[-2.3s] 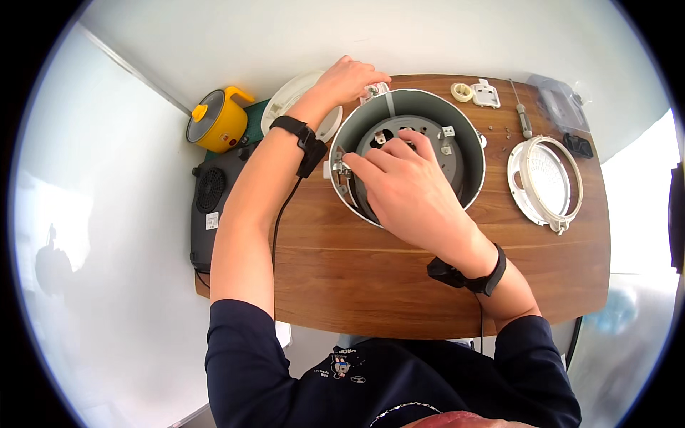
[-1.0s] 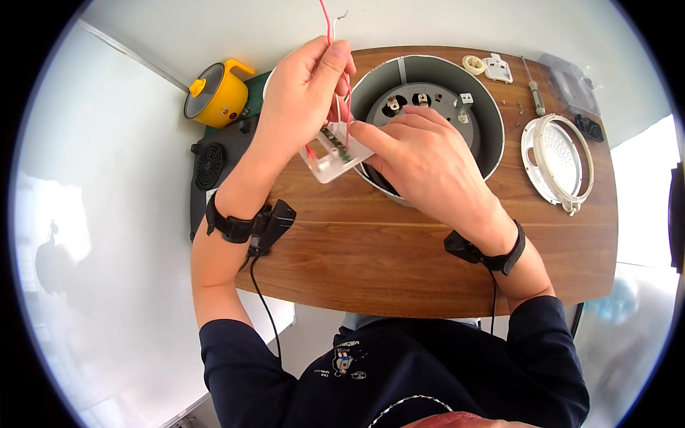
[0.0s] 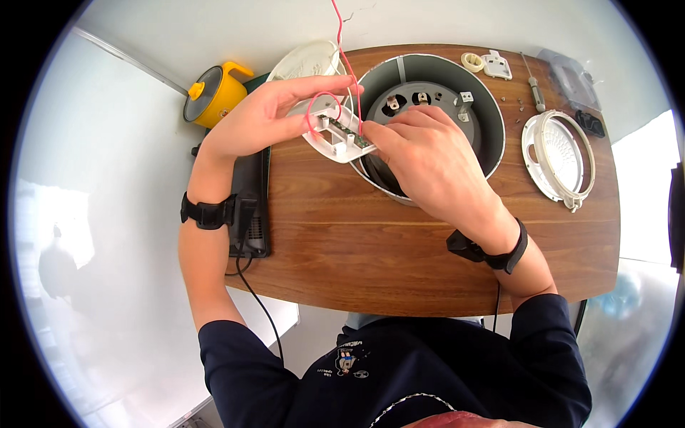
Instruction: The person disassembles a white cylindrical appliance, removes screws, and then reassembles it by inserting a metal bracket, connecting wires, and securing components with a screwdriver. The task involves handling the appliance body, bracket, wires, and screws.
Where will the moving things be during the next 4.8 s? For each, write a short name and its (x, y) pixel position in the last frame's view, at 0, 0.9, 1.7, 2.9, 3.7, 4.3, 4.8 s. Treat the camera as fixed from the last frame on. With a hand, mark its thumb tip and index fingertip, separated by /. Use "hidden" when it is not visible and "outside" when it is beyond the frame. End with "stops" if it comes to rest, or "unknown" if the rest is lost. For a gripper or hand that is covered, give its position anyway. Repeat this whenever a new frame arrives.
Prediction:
white cylindrical rice cooker body: (426, 128) (426, 128) (420, 130) (412, 135) (417, 141) (414, 139) (411, 136)
white control panel with wires: (337, 133) (336, 132) (341, 118) (284, 154) (298, 161) (307, 170) (294, 170)
left hand: (318, 122)/(354, 78) (307, 21)/(334, 19) (325, 128)/(318, 80) (310, 171)/(262, 127) (325, 173)/(267, 126) (295, 180)/(307, 138) (269, 169)/(303, 141)
right hand: (388, 151)/(376, 130) (391, 148)/(381, 135) (387, 139)/(374, 116) (427, 122)/(393, 107) (430, 122)/(403, 108) (426, 124)/(400, 112) (419, 126)/(396, 117)

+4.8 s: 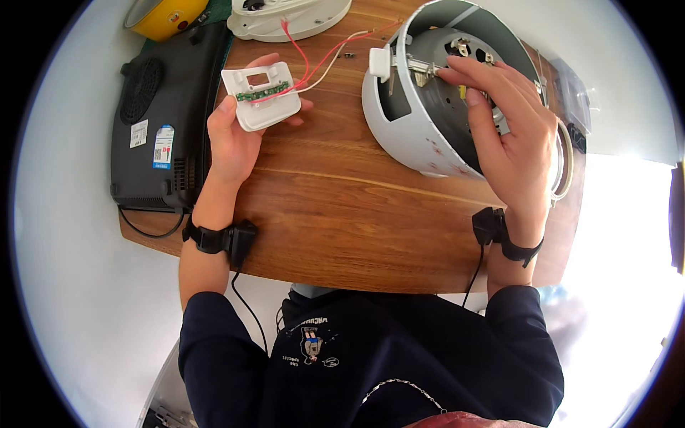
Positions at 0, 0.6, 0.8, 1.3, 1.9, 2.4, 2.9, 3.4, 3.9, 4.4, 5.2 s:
white cylindrical rice cooker body: (449, 91) (458, 93) (457, 92) (452, 91) (450, 90) (450, 92) (455, 97) (456, 97) (468, 95) (473, 97) (474, 99)
white control panel with wires: (261, 95) (239, 93) (238, 93) (257, 97) (291, 104) (308, 123) (318, 129) (321, 118) (346, 83) (349, 75) (343, 52)
left hand: (229, 89)/(280, 58) (205, 90)/(257, 58) (204, 90)/(258, 57) (228, 92)/(277, 60) (293, 130)/(300, 62) (326, 151)/(319, 71) (340, 157)/(327, 78) (342, 169)/(327, 72) (375, 139)/(323, 24) (361, 126)/(343, 11) (364, 100)/(328, 4)

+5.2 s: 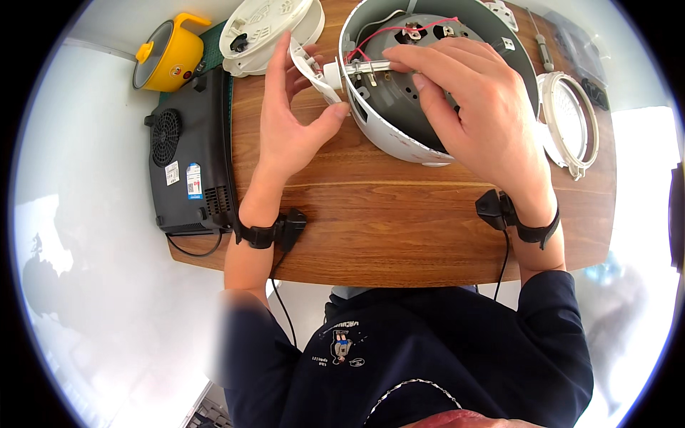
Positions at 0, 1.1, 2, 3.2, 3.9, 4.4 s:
white cylindrical rice cooker body: (437, 79) (438, 80) (443, 80) (423, 87) (416, 87) (409, 94)
white control panel with wires: (314, 73) (321, 84) (335, 78) (337, 85) (333, 88) (333, 94)
left hand: (345, 109)/(287, 34) (351, 129)/(300, 31) (360, 128)/(322, 30) (355, 111)/(312, 50) (358, 110)/(309, 44) (350, 91)/(307, 39)
right hand: (428, 75)/(400, 54) (430, 76)/(400, 58) (429, 76)/(400, 59) (416, 74)/(381, 60) (409, 77)/(374, 66) (385, 76)/(370, 60)

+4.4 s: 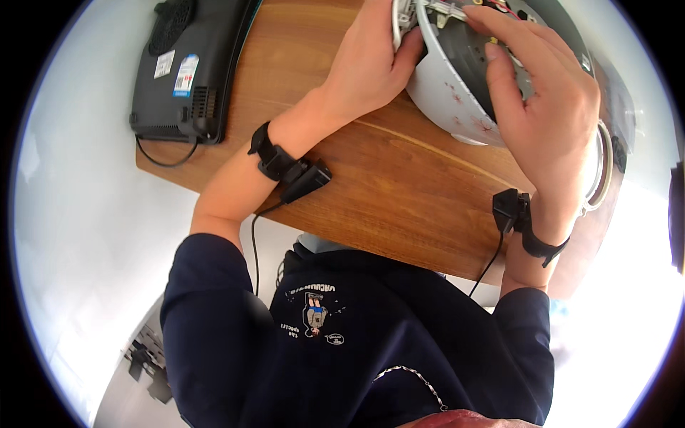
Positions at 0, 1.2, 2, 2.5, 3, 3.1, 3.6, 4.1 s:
white cylindrical rice cooker body: (495, 60) (497, 54) (492, 53) (448, 88) (476, 130) (486, 129) (499, 123) (497, 127)
white control panel with wires: (402, 21) (413, 14) outside (332, 18) (361, 69) (380, 71) (407, 80) (405, 80)
left hand: (418, 29)/outside (426, 22)/outside (402, 21)/outside (344, 16)/outside (351, 42)/(382, 34) (364, 54)/(394, 41) (392, 67)/(418, 51) (394, 67)/(419, 49)
right hand: (492, 28)/(479, 6) (503, 44)/(479, 14) unknown

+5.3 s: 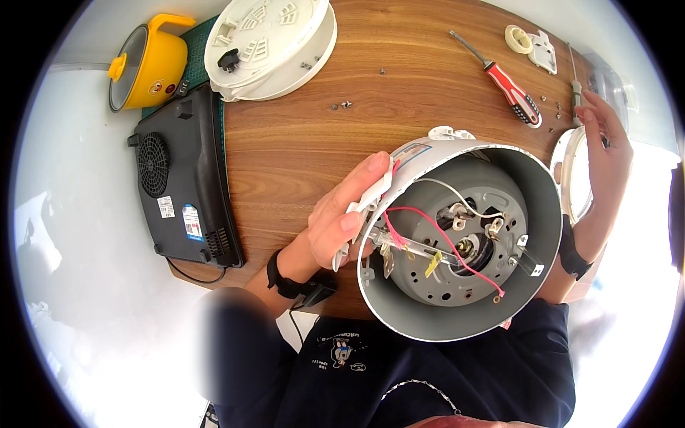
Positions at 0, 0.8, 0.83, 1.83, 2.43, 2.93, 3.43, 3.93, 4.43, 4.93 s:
white cylindrical rice cooker body: (460, 239) (433, 228) (430, 225) (407, 183) (423, 186) (436, 187) (440, 189) stops
white control panel with wires: (361, 212) (313, 194) (308, 190) (272, 175) (289, 183) (308, 179) (319, 178) stops
small metal screw: hidden hidden hidden hidden (545, 80) (520, 49) hidden hidden hidden hidden
left hand: (356, 225)/(370, 152) (285, 196)/(324, 140) (279, 194)/(318, 138) (257, 165)/(285, 116) (256, 173)/(304, 112) (293, 175)/(308, 113) (337, 175)/(323, 118) (341, 178)/(324, 122) (342, 184)/(320, 123) (342, 188)/(308, 135)
right hand: (586, 110)/(584, 94) (588, 119)/(587, 106) (586, 119)/(586, 107) (555, 125)/(553, 122) (545, 86)/(550, 78) (522, 57)/(524, 49) (448, 31)/(452, 30) (453, 31)/(456, 29) stops

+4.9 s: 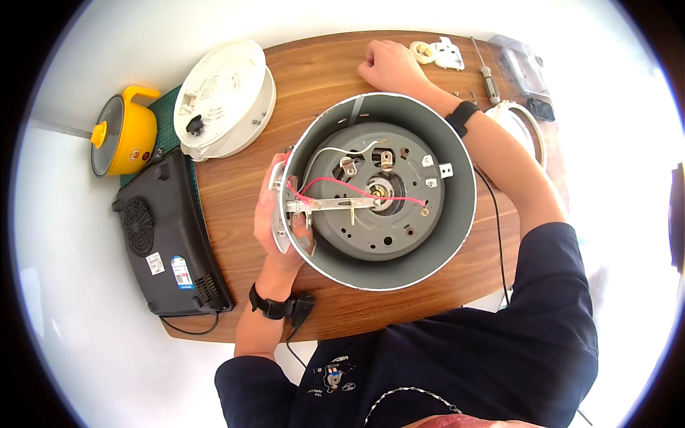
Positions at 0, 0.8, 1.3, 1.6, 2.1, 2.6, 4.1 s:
white control panel with wires: (278, 207) (282, 199) (276, 194) (274, 196) (277, 191) (271, 198) (270, 200)
red and white flag-pattern screwdriver: hidden (415, 83) (477, 86) (500, 201) (430, 234) (402, 235) (383, 242)
small metal screw: hidden hidden hidden (391, 127) (320, 215) (310, 222) (301, 220)
left hand: (300, 209)/(267, 172) (301, 204)/(285, 169) (297, 200)/(264, 181) (296, 195)/(264, 176) (299, 191)/(263, 172) (290, 192)/(260, 181) (297, 205)/(250, 178)
right hand: (366, 64)/(375, 63) (435, 112)/(443, 95) (488, 114)/(490, 101) (521, 229)/(521, 194) (462, 249)/(472, 224) (437, 252)/(451, 218) (421, 257)/(435, 225)

